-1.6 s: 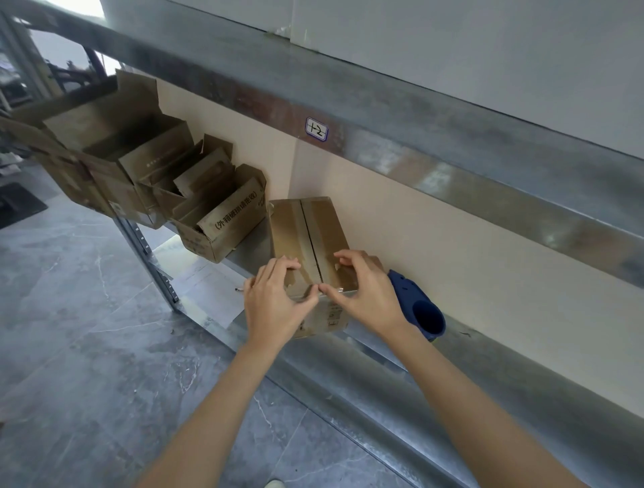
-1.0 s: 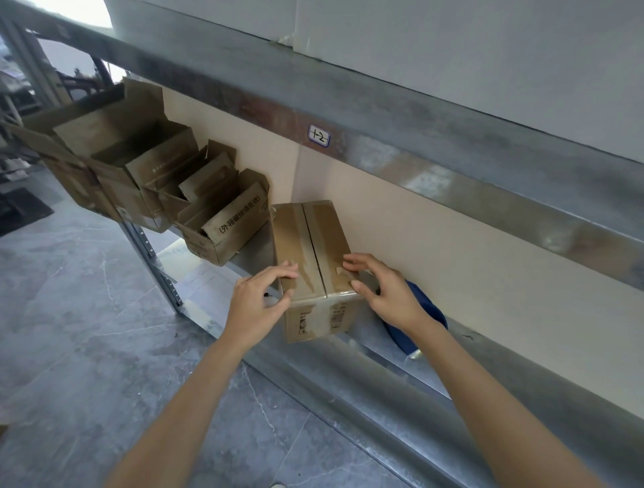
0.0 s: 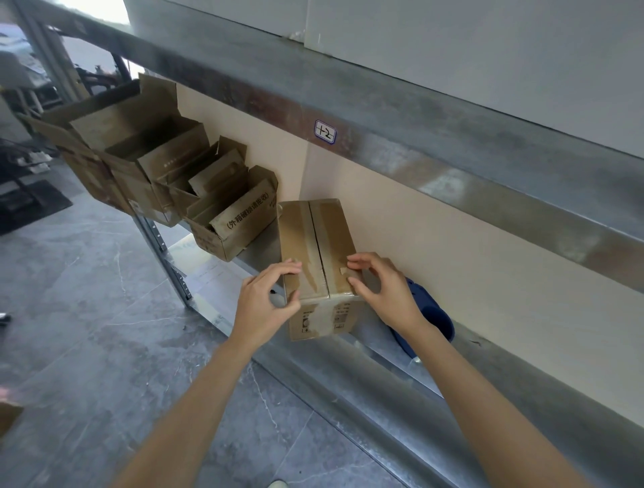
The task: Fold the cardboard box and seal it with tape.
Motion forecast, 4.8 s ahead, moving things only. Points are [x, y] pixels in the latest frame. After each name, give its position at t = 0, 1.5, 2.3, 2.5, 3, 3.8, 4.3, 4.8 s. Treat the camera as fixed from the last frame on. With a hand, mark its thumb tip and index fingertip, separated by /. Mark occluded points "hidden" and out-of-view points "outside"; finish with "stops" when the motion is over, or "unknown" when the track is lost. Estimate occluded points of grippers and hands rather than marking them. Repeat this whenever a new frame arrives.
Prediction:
taped brown cardboard box: [319, 266] [294, 257] [299, 258] [309, 260] [317, 258] stops
left hand: [298, 296]/[301, 272] [258, 271]/[263, 244] [263, 258]/[257, 223] [269, 250]/[268, 218] [306, 232]/[293, 200] [302, 230]/[301, 206] stops
right hand: [350, 278]/[350, 259] [294, 304]/[297, 271] [317, 255]/[336, 235] [342, 256]/[361, 237] [344, 250]/[369, 230] [337, 245]/[365, 224] [350, 245]/[370, 229] [346, 248]/[361, 231]

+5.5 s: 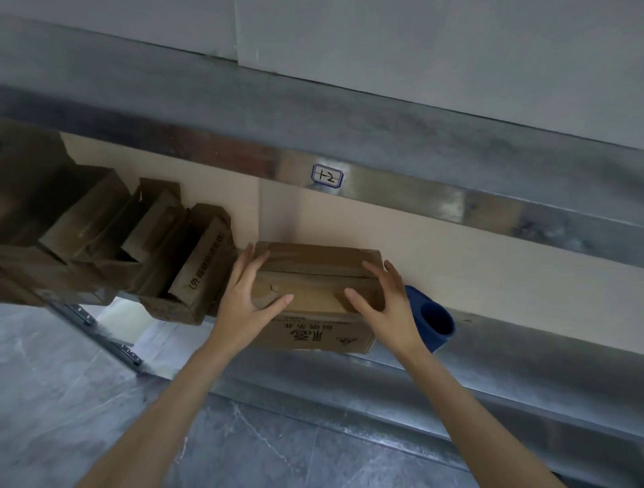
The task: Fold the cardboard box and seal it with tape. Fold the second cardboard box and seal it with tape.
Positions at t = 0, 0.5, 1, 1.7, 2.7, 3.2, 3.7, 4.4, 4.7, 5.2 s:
taped brown cardboard box: [316, 295] [317, 296] [319, 292] [373, 255] outside outside outside [639, 361] outside outside
left hand: [290, 294]/[271, 252] [284, 308]/[257, 254] [283, 319]/[259, 261] [339, 285]/[320, 211] outside outside outside outside outside [543, 416]/[508, 360]
right hand: [345, 291]/[358, 262] [345, 308]/[367, 265] [344, 309]/[370, 269] [418, 307]/[469, 249] outside outside outside outside outside [610, 362]/[605, 317]

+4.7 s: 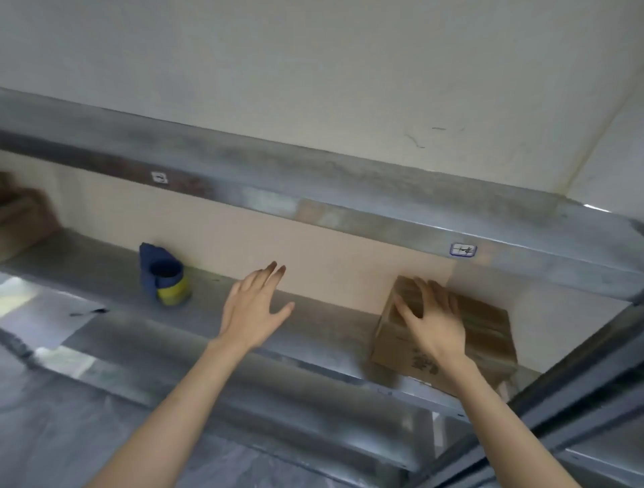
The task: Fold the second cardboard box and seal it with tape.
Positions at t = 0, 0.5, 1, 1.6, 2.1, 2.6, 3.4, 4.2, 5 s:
small cardboard box with printed flaps: [22, 223] [22, 223] [22, 223] [22, 223] [19, 232] [33, 238] [66, 253] [97, 260] [100, 262]
left hand: [292, 300]/[282, 263] [84, 282]/[70, 246] outside outside outside outside outside [20, 222]/[18, 216] [9, 242]/[15, 213]
right hand: [399, 298]/[417, 278] [180, 264]/[203, 240] [51, 240]/[73, 218] outside/[0, 201] outside outside [11, 232]/[25, 231] [72, 232]/[78, 229] [62, 246]/[89, 228]

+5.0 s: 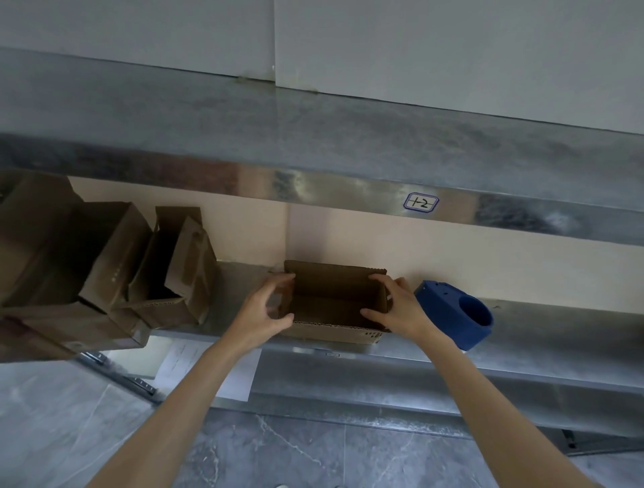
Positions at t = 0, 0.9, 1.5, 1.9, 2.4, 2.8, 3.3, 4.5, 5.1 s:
small cardboard box with printed flaps: [333, 304] [331, 305] [341, 311] [355, 311] [362, 311] [361, 311] [361, 310] [361, 310] [351, 310]
blue tape dispenser: [454, 314] [454, 314] [454, 314] [454, 314] [447, 314] [443, 314] [443, 316] [443, 311] [379, 289]
left hand: [294, 316]/[298, 277] [301, 309]/[286, 260] [330, 315]/[323, 293] [333, 314]/[328, 295] [332, 313]/[327, 297] [331, 318]/[328, 296] [331, 318]/[327, 296] [326, 313]/[327, 292] [322, 308]/[320, 291]
right hand: [361, 309]/[369, 276] [365, 316]/[386, 270] [358, 304]/[361, 288] [389, 297]/[387, 281] [440, 320]/[444, 282] [438, 322]/[443, 277] [442, 330]/[441, 280] [437, 318]/[437, 277] [374, 293]/[369, 264]

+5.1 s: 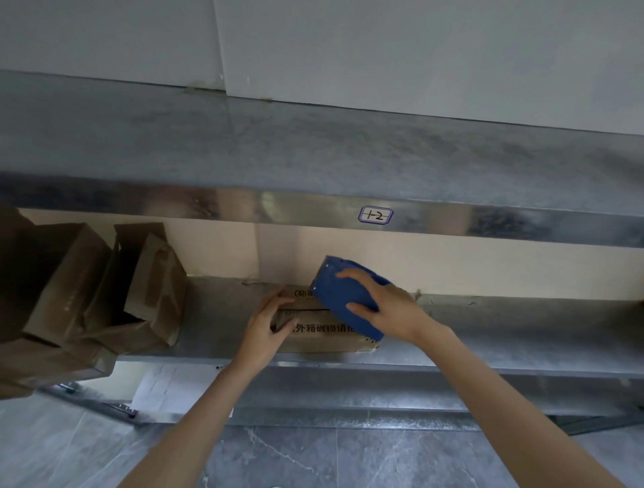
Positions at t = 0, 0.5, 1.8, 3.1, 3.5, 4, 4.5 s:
blue tape dispenser: [352, 297] [340, 304] [325, 325] [315, 311] [315, 316] [323, 321] [331, 326]
left hand: [297, 319]/[294, 302] [296, 321]/[294, 298] [284, 305]/[298, 295] [306, 315]/[303, 287] [298, 303]/[304, 287] [300, 303]/[307, 290] [287, 310]/[295, 296]
right hand: [348, 301]/[340, 273] [335, 317]/[323, 282] [324, 330]/[314, 294] [317, 304]/[320, 270] [318, 313]/[320, 277] [324, 322]/[318, 284] [333, 324]/[329, 287]

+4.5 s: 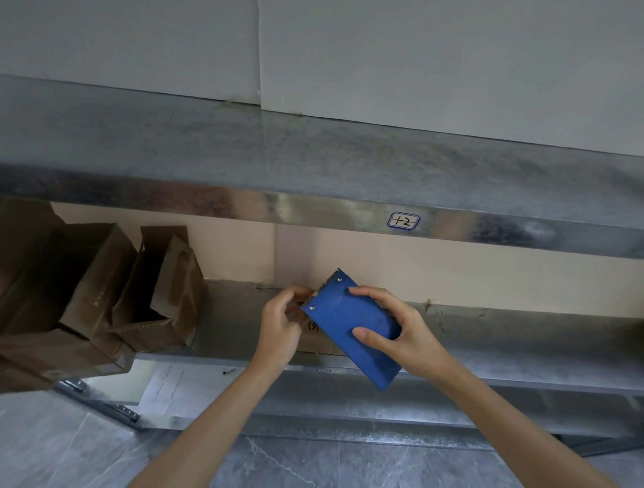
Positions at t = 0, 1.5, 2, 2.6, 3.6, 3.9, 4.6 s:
blue tape dispenser: [354, 326] [361, 321] [408, 309] [425, 317] stops
left hand: [305, 313]/[315, 299] [308, 297]/[319, 293] [261, 287]/[265, 284] [301, 321]/[287, 312] [290, 305]/[294, 309] [290, 304]/[289, 311] [290, 311]/[293, 313]
right hand: [354, 325]/[351, 290] [357, 331]/[344, 294] [399, 315]/[382, 285] [415, 316]/[398, 293] [406, 315]/[393, 297] stops

